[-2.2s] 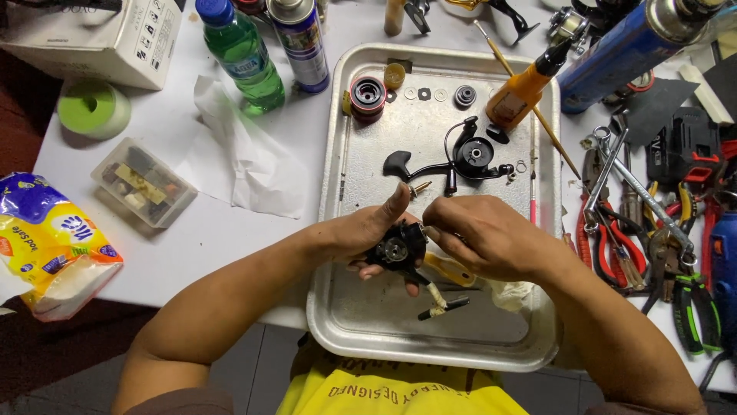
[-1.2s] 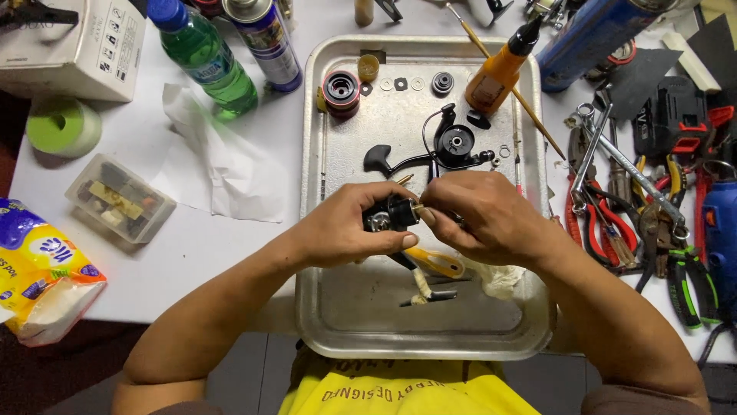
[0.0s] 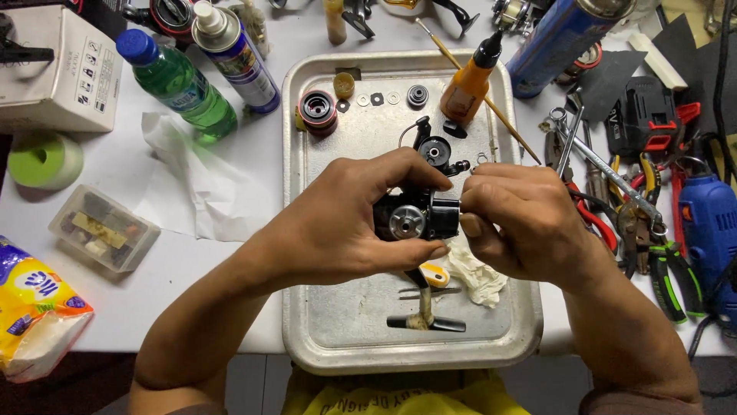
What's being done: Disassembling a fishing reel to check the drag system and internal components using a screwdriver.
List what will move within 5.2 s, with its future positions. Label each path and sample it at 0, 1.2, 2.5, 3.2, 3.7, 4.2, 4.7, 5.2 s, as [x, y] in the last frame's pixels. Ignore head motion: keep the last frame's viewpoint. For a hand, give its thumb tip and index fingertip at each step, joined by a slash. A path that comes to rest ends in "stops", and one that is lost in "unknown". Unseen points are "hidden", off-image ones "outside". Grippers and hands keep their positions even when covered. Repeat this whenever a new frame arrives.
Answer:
left hand: [441, 252]/[445, 195] [447, 249]/[426, 197] [444, 252]/[422, 199] [442, 247]/[422, 198] [439, 246]/[419, 193] [440, 251]/[420, 197] [439, 252]/[426, 200] [441, 257]/[424, 205]
right hand: [466, 220]/[476, 221] [458, 223]/[463, 221] [462, 226]/[456, 220] [462, 232]/[460, 212] [448, 244]/[455, 221] [444, 244]/[461, 222] [445, 244]/[455, 217] [441, 251]/[456, 219]

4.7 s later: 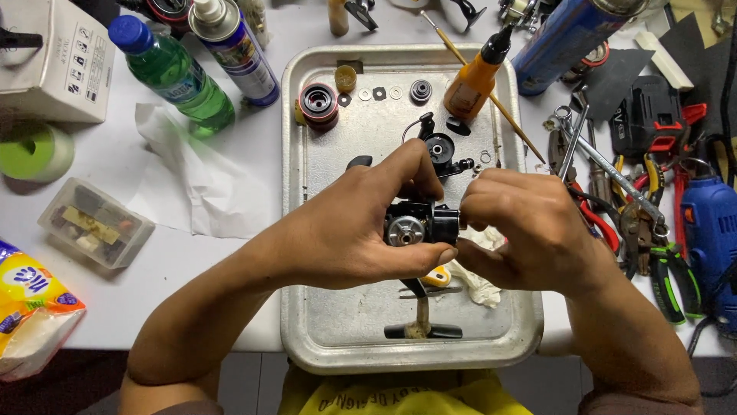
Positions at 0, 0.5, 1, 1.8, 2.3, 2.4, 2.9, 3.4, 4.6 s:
black fishing reel body: [419, 226] [420, 228] [419, 227] [420, 226] [421, 221] [418, 220] [397, 211] [361, 174] [356, 180]
silver drive gear: [405, 232] [405, 235] [404, 234] [408, 233] [413, 223] [411, 221] [396, 216] [361, 171] [356, 178]
left hand: [447, 254]/[434, 201] [449, 259]/[433, 205] [448, 259]/[431, 202] [447, 256]/[434, 199] [421, 161]/[446, 198] [415, 152]/[443, 198] [387, 169]/[431, 172] [328, 161]/[347, 146] [325, 177]/[352, 124]
right hand: [454, 246]/[463, 218] [450, 253]/[464, 220] [453, 254]/[482, 230] [454, 243]/[468, 219] [470, 206]/[471, 198] [469, 205]/[467, 194] [485, 146]/[484, 139] [452, 163]/[467, 166] [419, 220]/[424, 201]

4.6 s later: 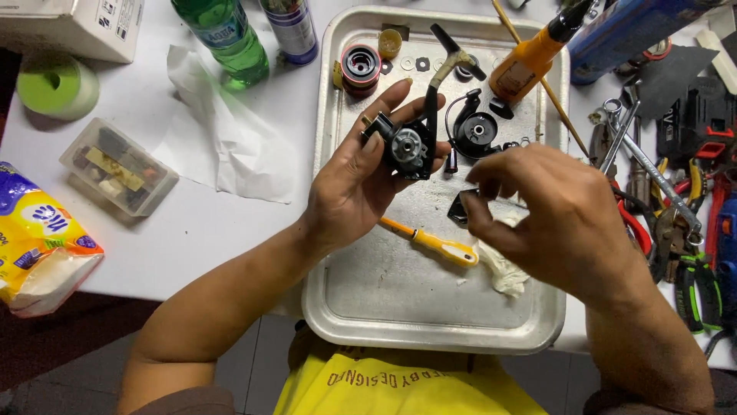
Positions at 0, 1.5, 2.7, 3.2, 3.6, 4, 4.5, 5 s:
black fishing reel body: [407, 148] [425, 166] [429, 173] [420, 164] stops
silver drive gear: [407, 145] [427, 166] [433, 176] [422, 164] [422, 164] [426, 170] stops
metal tweezers: hidden [464, 186] [474, 172] [456, 186] [456, 188] [461, 197] [460, 191] [459, 189]
left hand: [378, 139]/[406, 87] [406, 160]/[431, 116] [411, 172]/[441, 128] [397, 160]/[430, 115] [399, 163]/[432, 117] [405, 171]/[435, 122] [402, 169]/[436, 122] [399, 167]/[434, 120]
right hand: [465, 197]/[474, 177] [456, 197]/[463, 175] [439, 199]/[458, 160] [465, 197]/[464, 175] [460, 196]/[460, 176] [457, 203]/[459, 189] [463, 201]/[462, 180] [454, 201]/[459, 182]

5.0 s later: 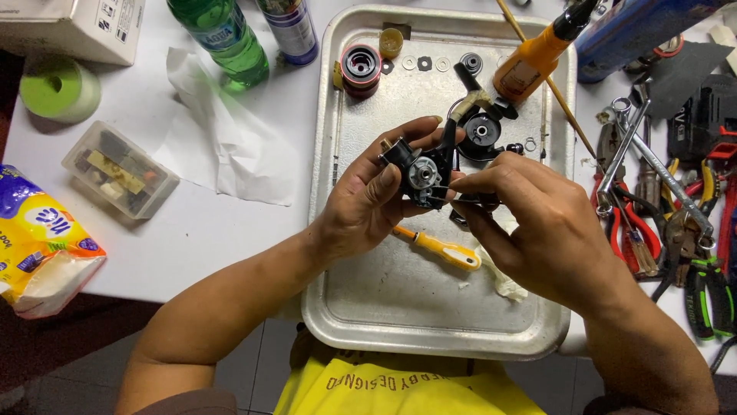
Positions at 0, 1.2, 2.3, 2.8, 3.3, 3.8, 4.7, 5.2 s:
silver drive gear: [423, 174] [428, 178] [424, 172] [423, 171] [427, 174] [428, 175] [427, 173] [434, 184]
metal tweezers: [457, 195] [459, 198] [455, 204] [450, 204] [459, 198] [459, 196] [459, 194] [475, 169]
left hand: [396, 172]/[433, 122] [407, 174]/[441, 130] [403, 182]/[432, 132] [407, 194]/[426, 137] [410, 194]/[429, 140] [408, 190]/[431, 134] [407, 187]/[432, 132] [413, 183]/[446, 143]
right hand: [453, 206]/[458, 186] [459, 208]/[461, 189] [459, 209]/[457, 203] [450, 213]/[458, 200] [458, 206]/[462, 193] [461, 205]/[460, 191] [456, 212]/[461, 185] [478, 188]/[467, 156]

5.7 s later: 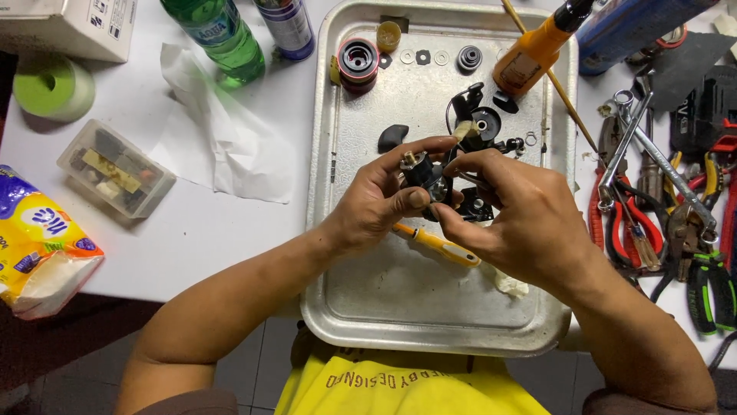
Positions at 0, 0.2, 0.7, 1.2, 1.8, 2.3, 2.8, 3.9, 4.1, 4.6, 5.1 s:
black fishing reel body: [426, 180] [428, 183] [429, 183] [428, 185] [382, 148] [400, 164] [415, 166] [420, 174] stops
silver drive gear: [439, 187] [441, 188] [445, 185] [460, 177] [432, 195] [430, 204] [430, 204] hidden hidden hidden hidden
metal tweezers: [472, 180] [470, 182] [478, 178] [502, 166] [447, 182] [450, 190] [469, 197] [451, 223] [451, 225] [456, 224] [448, 214]
left hand: [424, 197]/[451, 143] [427, 206]/[453, 146] [427, 188]/[453, 143] [422, 188]/[449, 146] [358, 124]/[397, 88] [380, 154]/[417, 104] [401, 171]/[427, 111] [410, 181]/[434, 117] [409, 182]/[435, 119] [410, 177]/[438, 119] [414, 186]/[438, 122]
right hand: [437, 215]/[454, 165] [438, 215]/[449, 168] [445, 207]/[458, 163] [459, 204]/[470, 164] [433, 214]/[447, 182] [438, 218]/[453, 190] [448, 201]/[454, 188] [438, 198]/[446, 192] [441, 202]/[446, 193] [442, 202]/[445, 187] [435, 193]/[441, 186]

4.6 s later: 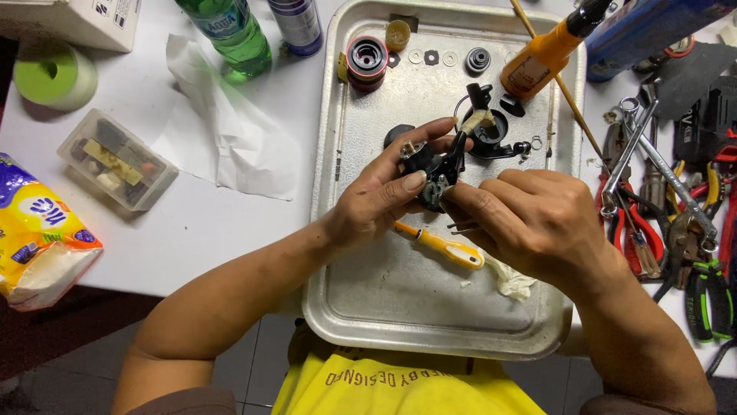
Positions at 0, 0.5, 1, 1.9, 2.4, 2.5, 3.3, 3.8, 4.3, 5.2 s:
black fishing reel body: [432, 174] [428, 173] [427, 173] [429, 175] [434, 180] [435, 181] [436, 180] [436, 180] [433, 183] [408, 159]
metal tweezers: [464, 227] [456, 216] [457, 210] [457, 208] [460, 220] [457, 222] [454, 228] [452, 226] [467, 219] [515, 251]
left hand: [420, 178]/[449, 121] [424, 188]/[449, 124] [427, 192]/[446, 122] [427, 191]/[444, 119] [418, 168]/[442, 110] [420, 170]/[443, 113] [422, 175]/[444, 110] [424, 177]/[442, 115] [421, 171]/[441, 111] [379, 135]/[415, 81]
right hand: [450, 205]/[454, 190] [443, 195]/[450, 188] [447, 204]/[453, 189] [449, 204]/[454, 190] [447, 212]/[447, 194] [441, 214]/[443, 196] [440, 205]/[442, 195] [442, 204]/[445, 202] [451, 213]/[455, 195] [514, 264]/[528, 257]

